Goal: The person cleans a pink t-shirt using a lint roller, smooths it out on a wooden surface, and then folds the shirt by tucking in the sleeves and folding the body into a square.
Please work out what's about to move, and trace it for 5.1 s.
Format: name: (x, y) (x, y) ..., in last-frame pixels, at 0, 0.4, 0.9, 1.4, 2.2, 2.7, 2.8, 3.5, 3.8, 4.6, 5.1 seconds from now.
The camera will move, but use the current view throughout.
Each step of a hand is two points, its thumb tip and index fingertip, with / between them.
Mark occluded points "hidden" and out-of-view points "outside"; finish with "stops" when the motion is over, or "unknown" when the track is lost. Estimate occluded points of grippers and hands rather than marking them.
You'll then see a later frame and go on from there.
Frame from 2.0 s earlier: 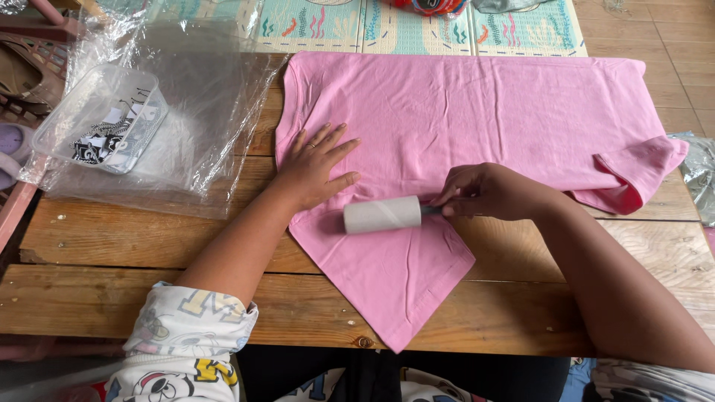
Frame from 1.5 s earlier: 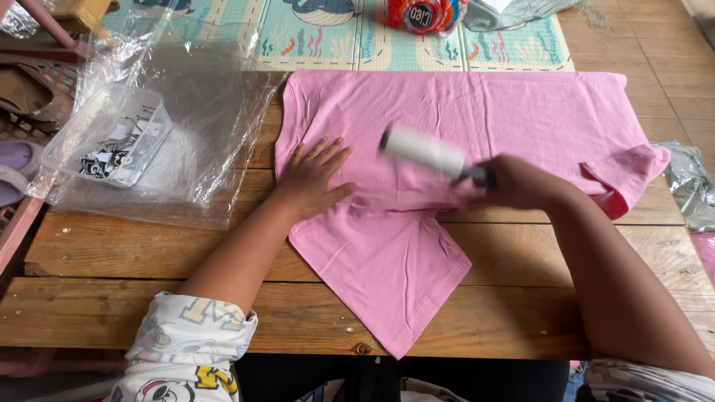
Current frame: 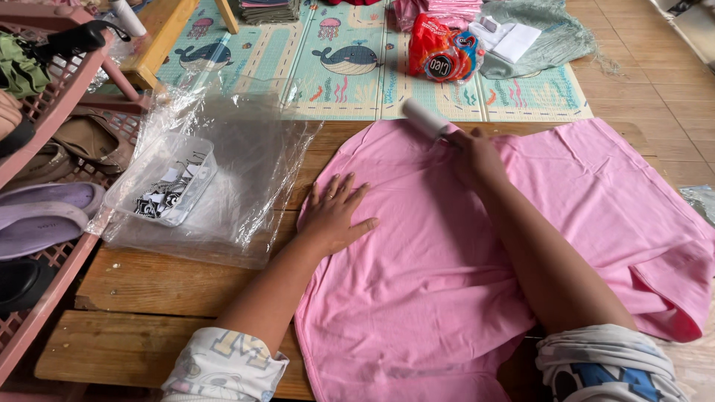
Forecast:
pink t-shirt: (469, 246) (469, 246) (469, 246) (469, 246) (469, 246) (479, 231) (474, 234) (483, 255) (478, 251) (475, 268) (444, 250)
lint roller with dark handle: (435, 125) (404, 146) (464, 118) (410, 147) (634, 141) outside (652, 260) outside outside (402, 262) (350, 185)
left hand: (377, 221)/(368, 185) (374, 221)/(367, 185) (374, 221)/(366, 187) (376, 228)/(366, 187) (360, 204)/(350, 160) outside/(458, 387) outside outside/(397, 376) (353, 379)/(348, 304) (296, 170)/(308, 166) (259, 175)/(281, 161)
right hand: (453, 152)/(446, 141) (431, 167)/(423, 158) (475, 149)/(472, 134) (433, 169)/(425, 160) (627, 183)/(627, 178) (665, 289)/(690, 281) (638, 316)/(653, 294) outside outside (455, 271)/(438, 258) (392, 189)/(382, 182)

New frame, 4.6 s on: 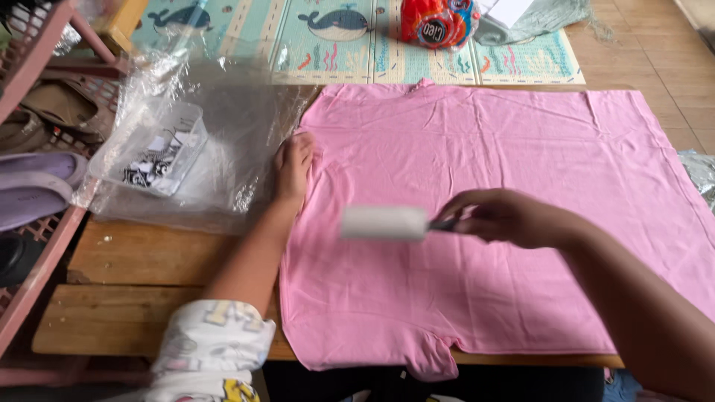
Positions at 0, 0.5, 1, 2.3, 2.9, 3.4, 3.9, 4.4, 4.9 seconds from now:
pink t-shirt: (475, 229) (446, 213) (449, 213) (472, 216) stops
lint roller with dark handle: (404, 223) (346, 151) (373, 253) (428, 266) (425, 240) (394, 141) (400, 117) (435, 170) (462, 249)
left hand: (292, 136)/(303, 131) (253, 141)/(274, 128) (257, 140)/(279, 126) (321, 166)/(325, 138) (331, 171)/(332, 149) (328, 173)/(331, 149) (330, 172)/(332, 148) (339, 174)/(332, 148) (366, 199)/(357, 164)
right hand: (458, 229)/(440, 218) (390, 154)/(379, 148) (401, 214)/(387, 217) (448, 220)/(439, 221) (453, 201)/(442, 201) (441, 146)/(435, 144) (428, 138)/(427, 131) (481, 166)/(478, 165) (486, 210)/(477, 208)

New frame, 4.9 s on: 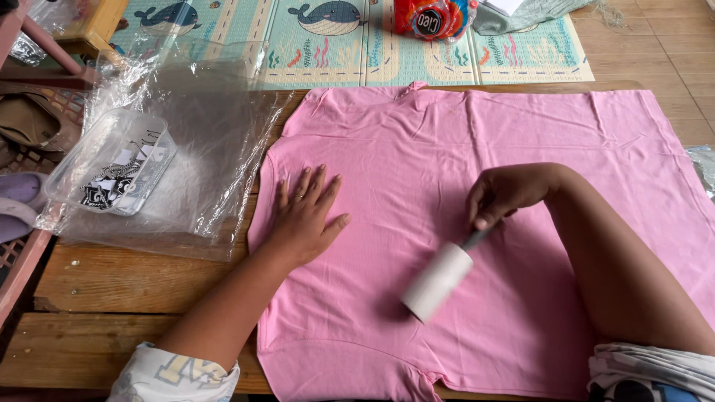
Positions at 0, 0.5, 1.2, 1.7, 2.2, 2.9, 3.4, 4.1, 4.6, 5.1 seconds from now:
lint roller with dark handle: (450, 269) (428, 208) (499, 269) (464, 133) (456, 129) (470, 113) (518, 199) (510, 152) (526, 219) (588, 275)
right hand: (477, 227)/(467, 225) (473, 194)/(471, 191) (523, 221)/(516, 225) (513, 143)/(513, 144) (499, 136)/(501, 140) (507, 128)/(518, 131) (575, 191)/(562, 189) (566, 167)/(562, 162) (575, 200)/(566, 201) (626, 223)/(616, 226)

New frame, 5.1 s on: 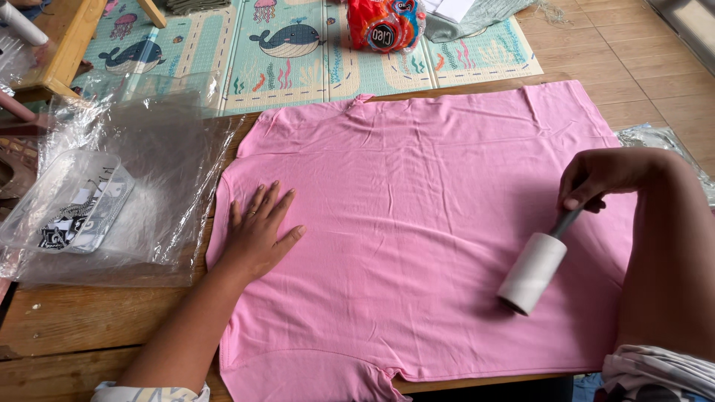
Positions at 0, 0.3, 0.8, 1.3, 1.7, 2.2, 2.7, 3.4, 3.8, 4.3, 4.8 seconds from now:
lint roller with dark handle: (542, 257) (495, 148) (526, 210) (537, 231) (513, 109) (546, 146) (567, 216) (572, 213) (546, 126) (585, 142) (610, 215)
right hand: (567, 204)/(560, 208) (546, 136)/(548, 147) (551, 164)/(559, 178) (550, 169)/(571, 182) (569, 107)/(571, 124) (600, 128)/(604, 139) (585, 164)/(590, 175) (612, 162)/(606, 167) (626, 114)/(617, 126) (663, 133)/(660, 137) (651, 150)/(641, 154)

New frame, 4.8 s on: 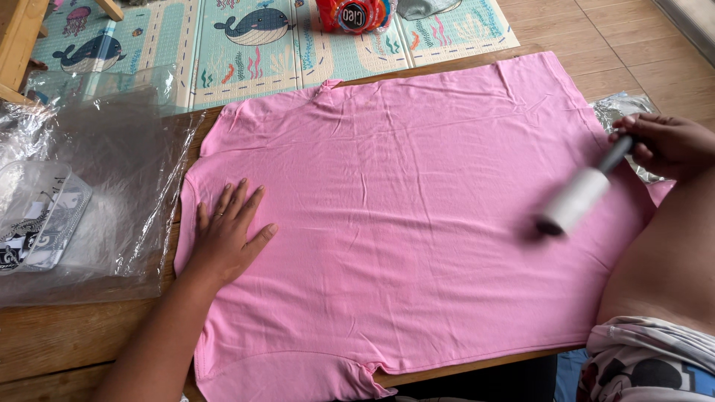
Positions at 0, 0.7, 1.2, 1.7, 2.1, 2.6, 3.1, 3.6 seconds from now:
lint roller with dark handle: (588, 188) (574, 152) (604, 138) (584, 99) (637, 167) (634, 159) (642, 38) (585, 30)
left hand: (273, 227)/(263, 189) (274, 227)/(263, 188) (274, 228)/(263, 189) (274, 229)/(263, 190) (274, 229)/(264, 190) (274, 229)/(263, 189) (285, 255)/(261, 193) (262, 270)/(238, 197)
right hand: (625, 119)/(616, 124) (635, 102)/(627, 111) (698, 80)/(669, 96) (682, 87)/(662, 94) (681, 99)/(664, 116) (692, 96)/(680, 111) outside outside

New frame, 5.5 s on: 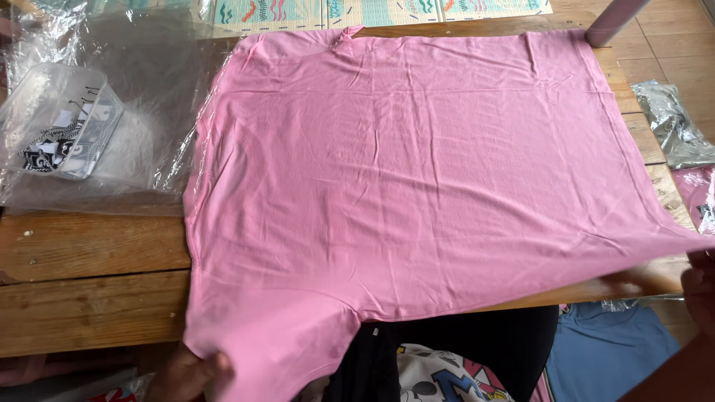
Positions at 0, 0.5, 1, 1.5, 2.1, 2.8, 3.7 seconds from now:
pink t-shirt: (413, 179) (410, 140) (421, 134) (412, 134) (377, 130) (336, 125) (395, 138)
left hand: (226, 355)/(234, 352) (223, 182)/(254, 177) (250, 183)/(271, 196) (264, 185)/(267, 166) (267, 185)/(229, 146) (245, 199)/(245, 164) (234, 242)/(224, 213)

